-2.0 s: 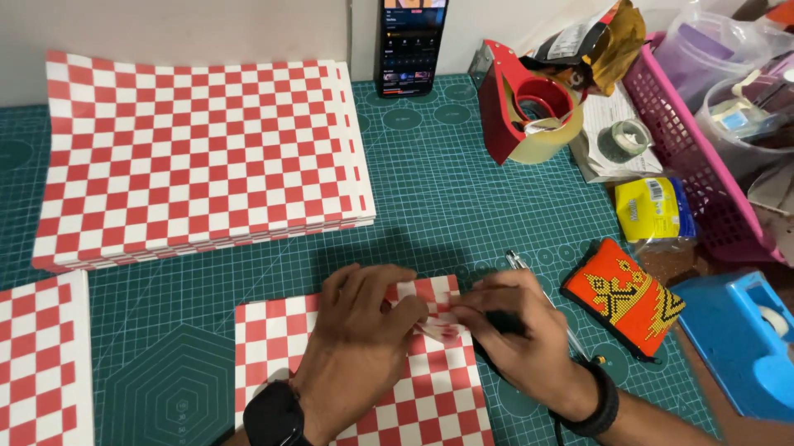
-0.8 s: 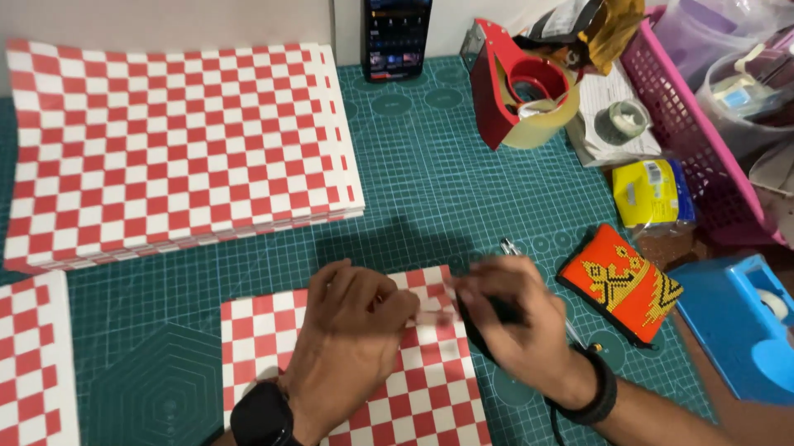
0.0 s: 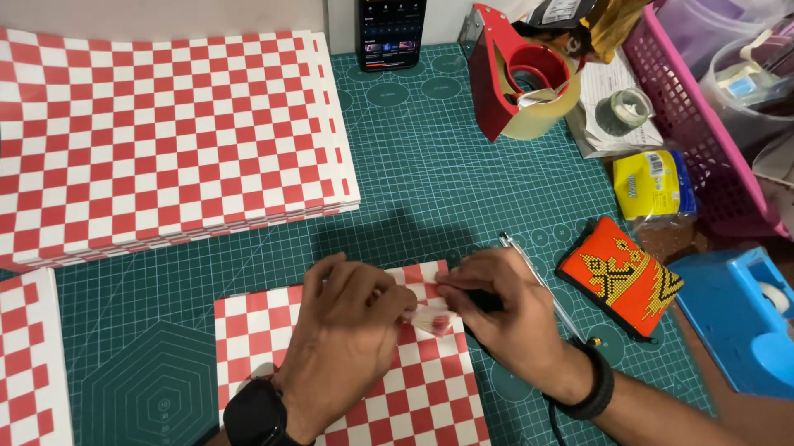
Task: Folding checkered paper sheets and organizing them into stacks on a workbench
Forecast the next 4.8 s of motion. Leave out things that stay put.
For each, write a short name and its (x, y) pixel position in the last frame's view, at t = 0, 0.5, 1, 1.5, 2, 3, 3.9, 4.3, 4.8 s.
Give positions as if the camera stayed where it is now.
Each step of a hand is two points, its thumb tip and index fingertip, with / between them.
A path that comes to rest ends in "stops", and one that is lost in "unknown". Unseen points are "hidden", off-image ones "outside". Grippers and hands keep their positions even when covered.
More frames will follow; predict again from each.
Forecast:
right hand: (444, 295)/(453, 279) (445, 291)/(457, 277) (445, 290)/(459, 276) (456, 292)/(466, 277) (463, 296)/(476, 285) (445, 293)/(457, 280) (455, 291)/(469, 275) (456, 301)/(475, 286) (448, 296)/(459, 284)

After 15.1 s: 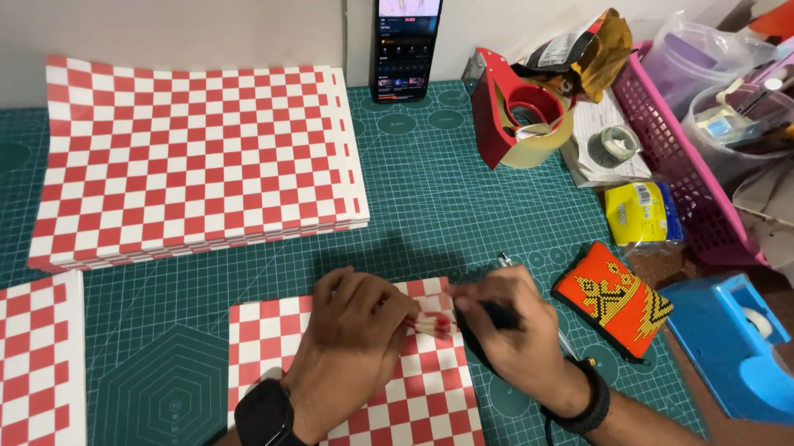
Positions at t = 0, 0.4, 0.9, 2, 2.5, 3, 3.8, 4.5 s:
thin bunch of red-and-white checkered sheets: (356, 377) (355, 378) (352, 382) (354, 384) (356, 386) (360, 389) (361, 426) outside
left hand: (396, 319)/(405, 317) (403, 315)/(410, 313) (397, 309)/(408, 322) (400, 315)/(405, 321) (394, 317)/(405, 319) (401, 316)/(412, 315) (407, 352)/(435, 352) (297, 393)/outside
right hand: (461, 304)/(472, 298) (449, 309)/(461, 299) (443, 308)/(456, 295) (443, 307)/(460, 292) (449, 307)/(465, 289) (467, 329)/(475, 316) (506, 396)/(515, 318) (534, 414)/(511, 354)

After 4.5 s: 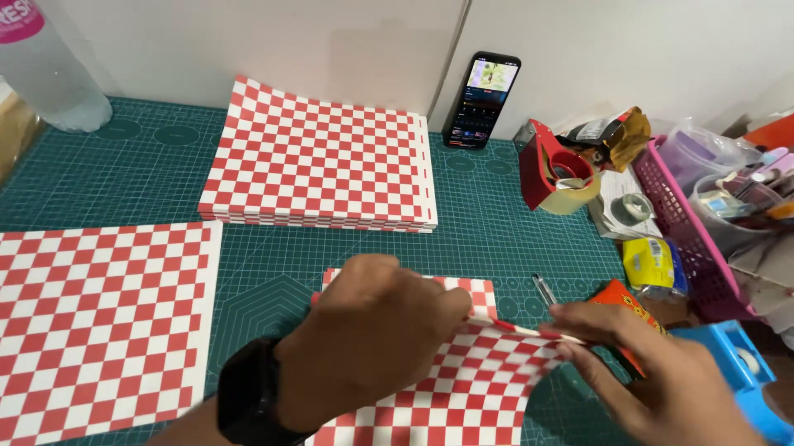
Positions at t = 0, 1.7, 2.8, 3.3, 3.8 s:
thin bunch of red-and-white checkered sheets: (428, 384) (304, 318) hidden hidden hidden
single red-and-white checkered sheet: hidden outside (467, 317) (435, 371) (421, 384)
left hand: (409, 302)/(416, 340) (6, 214)/(55, 203) unknown
right hand: (566, 361)/(552, 316) (337, 103)/(330, 102) (438, 413)/(419, 359) outside outside

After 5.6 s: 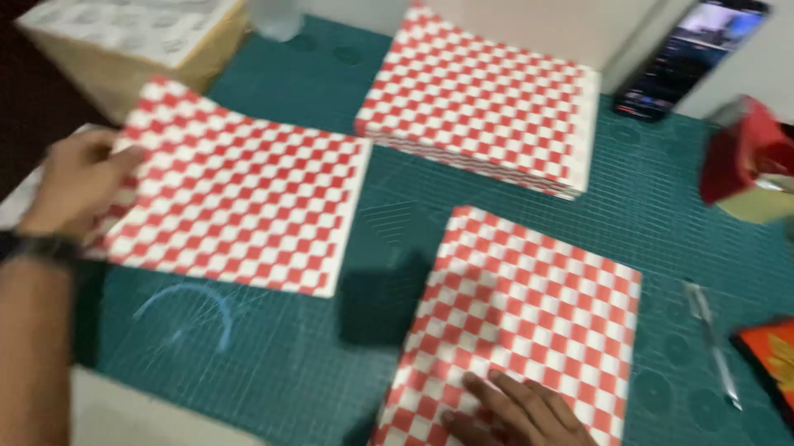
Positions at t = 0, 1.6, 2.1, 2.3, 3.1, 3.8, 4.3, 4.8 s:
stack of red-and-white checkered sheets: hidden (328, 131) (376, 104) (293, 108) (327, 85) (328, 71) (319, 96) (334, 103)
left hand: (140, 153)/(135, 151) (240, 231)/(243, 227) unknown
right hand: (482, 421)/(446, 408) (484, 114)/(449, 99) (480, 100)/(444, 94) (458, 105)/(429, 87) (431, 118)/(446, 93) (428, 121)/(446, 79) (422, 135)/(431, 112) (426, 141)/(437, 110)

